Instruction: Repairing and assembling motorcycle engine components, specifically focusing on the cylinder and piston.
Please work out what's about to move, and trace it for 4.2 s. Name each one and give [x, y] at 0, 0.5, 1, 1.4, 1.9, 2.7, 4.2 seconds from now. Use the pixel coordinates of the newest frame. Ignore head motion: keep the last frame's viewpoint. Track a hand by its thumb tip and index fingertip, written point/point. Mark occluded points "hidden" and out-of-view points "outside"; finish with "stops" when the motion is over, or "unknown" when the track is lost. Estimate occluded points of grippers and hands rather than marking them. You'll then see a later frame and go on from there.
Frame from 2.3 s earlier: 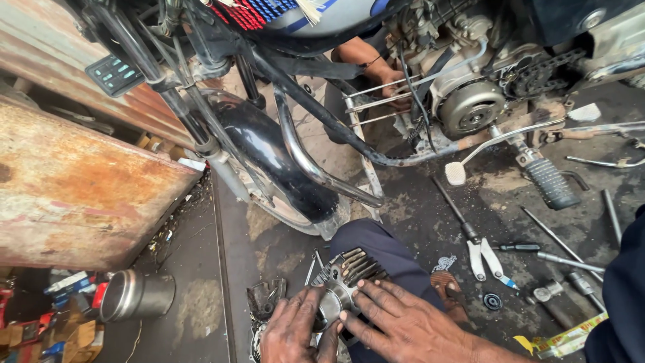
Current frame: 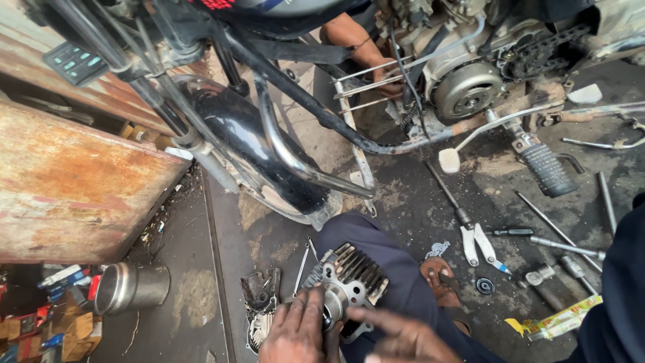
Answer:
finned engine cylinder block with piston: [345, 287] [355, 289] [397, 289] outside outside outside outside
left hand: [336, 327]/[318, 282] [346, 328]/[320, 279] [378, 302]/[359, 246] outside/[537, 313] outside outside/[554, 362] outside
right hand: [387, 344]/[355, 314] [383, 310]/[389, 254] [419, 282]/[413, 224] outside/[638, 342] outside outside outside

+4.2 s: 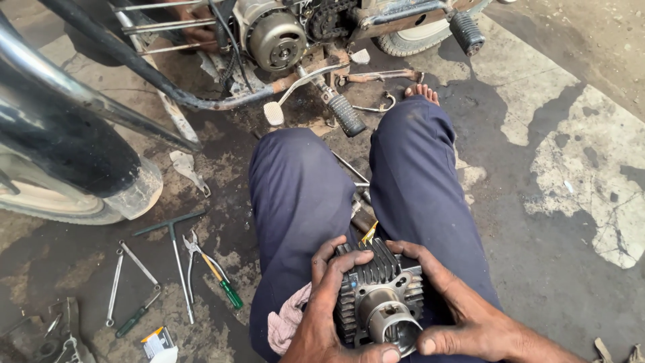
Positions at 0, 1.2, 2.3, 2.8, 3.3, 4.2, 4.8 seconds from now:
finned engine cylinder block with piston: [380, 297] [320, 254] hidden hidden [345, 223] [335, 285] [341, 267]
small green-handled screwdriver: hidden hidden outside outside outside [347, 269] [375, 242]
pink cloth rag: [288, 318] [288, 318] [288, 318] [288, 318] [288, 318] [288, 318] [305, 322]
left hand: [389, 343]/[364, 256] [322, 288]/[296, 217] [196, 295]/[220, 225] outside unknown
right hand: [424, 354]/[396, 243] [363, 266]/[335, 204] unknown

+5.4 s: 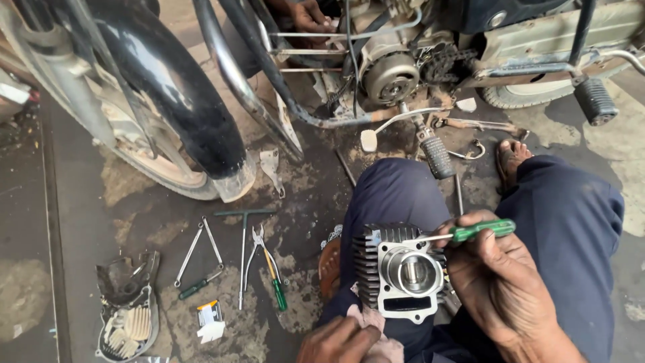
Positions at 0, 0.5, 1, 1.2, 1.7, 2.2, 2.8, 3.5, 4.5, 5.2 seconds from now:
finned engine cylinder block with piston: [401, 272] [401, 272] [431, 285] [458, 316] [475, 327] [483, 341] [471, 339] [460, 339] [455, 339] [452, 339]
small green-handled screwdriver: [466, 233] [481, 233] [508, 221] [559, 265] [590, 309] [634, 299] outside outside outside outside
pink cloth rag: [375, 338] [360, 256] [383, 253] [405, 287] [418, 286] [403, 282] [387, 278] stops
left hand: [376, 335]/[367, 329] [355, 246]/[348, 233] [395, 263]/[383, 233] [421, 297]/[404, 250] [443, 298]/[446, 264] [468, 294]/[436, 253] outside/[461, 292] outside/[424, 268] outside/[440, 278] outside/[439, 275]
right hand: [489, 235]/[465, 224] [493, 230]/[469, 220] [480, 220]/[464, 196] [529, 251]/[505, 219] [570, 301]/[549, 276] [590, 292]/[589, 276] outside/[591, 356] outside outside outside

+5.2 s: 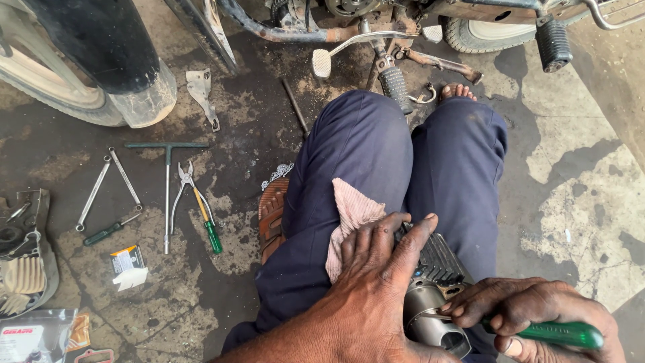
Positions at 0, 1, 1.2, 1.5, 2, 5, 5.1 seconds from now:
finned engine cylinder block with piston: [433, 288] [440, 288] [451, 289] [456, 289] [455, 287] hidden hidden
small green-handled screwdriver: [519, 329] [542, 309] [533, 324] [527, 327] [530, 330] hidden hidden
left hand: [449, 362]/[424, 216] [449, 347]/[438, 226] [460, 348]/[445, 235] [464, 342]/[442, 236] [467, 339]/[440, 234] unknown
right hand: [505, 331]/[506, 326] [527, 318]/[527, 298] [519, 332]/[518, 313] stops

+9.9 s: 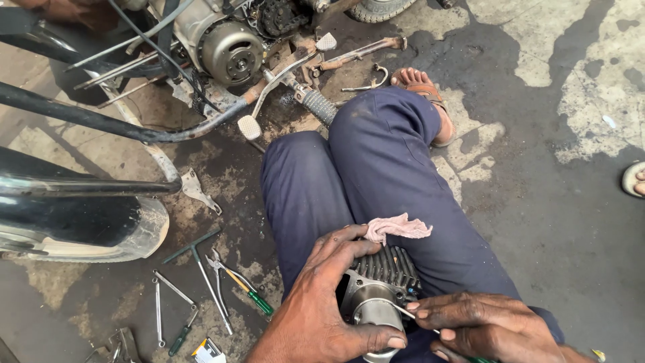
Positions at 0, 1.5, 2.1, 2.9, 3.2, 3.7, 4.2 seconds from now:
finned engine cylinder block with piston: [381, 297] [363, 303] [355, 305] [330, 310] [326, 310] [327, 312] [320, 291]
small green-handled screwdriver: [453, 340] [415, 321] [394, 324] [363, 320] [358, 320] [373, 330] [464, 278]
left hand: [401, 345]/[375, 249] [383, 351]/[362, 256] [372, 355]/[353, 260] outside/[334, 268] outside/[330, 271] outside/[330, 270] [333, 331]/[317, 232]
right hand: [435, 342]/[450, 334] [424, 344]/[429, 332] [408, 344]/[413, 336] [405, 344]/[386, 339] [388, 342]/[388, 333] [361, 348]/[353, 336] [437, 287]/[441, 272]

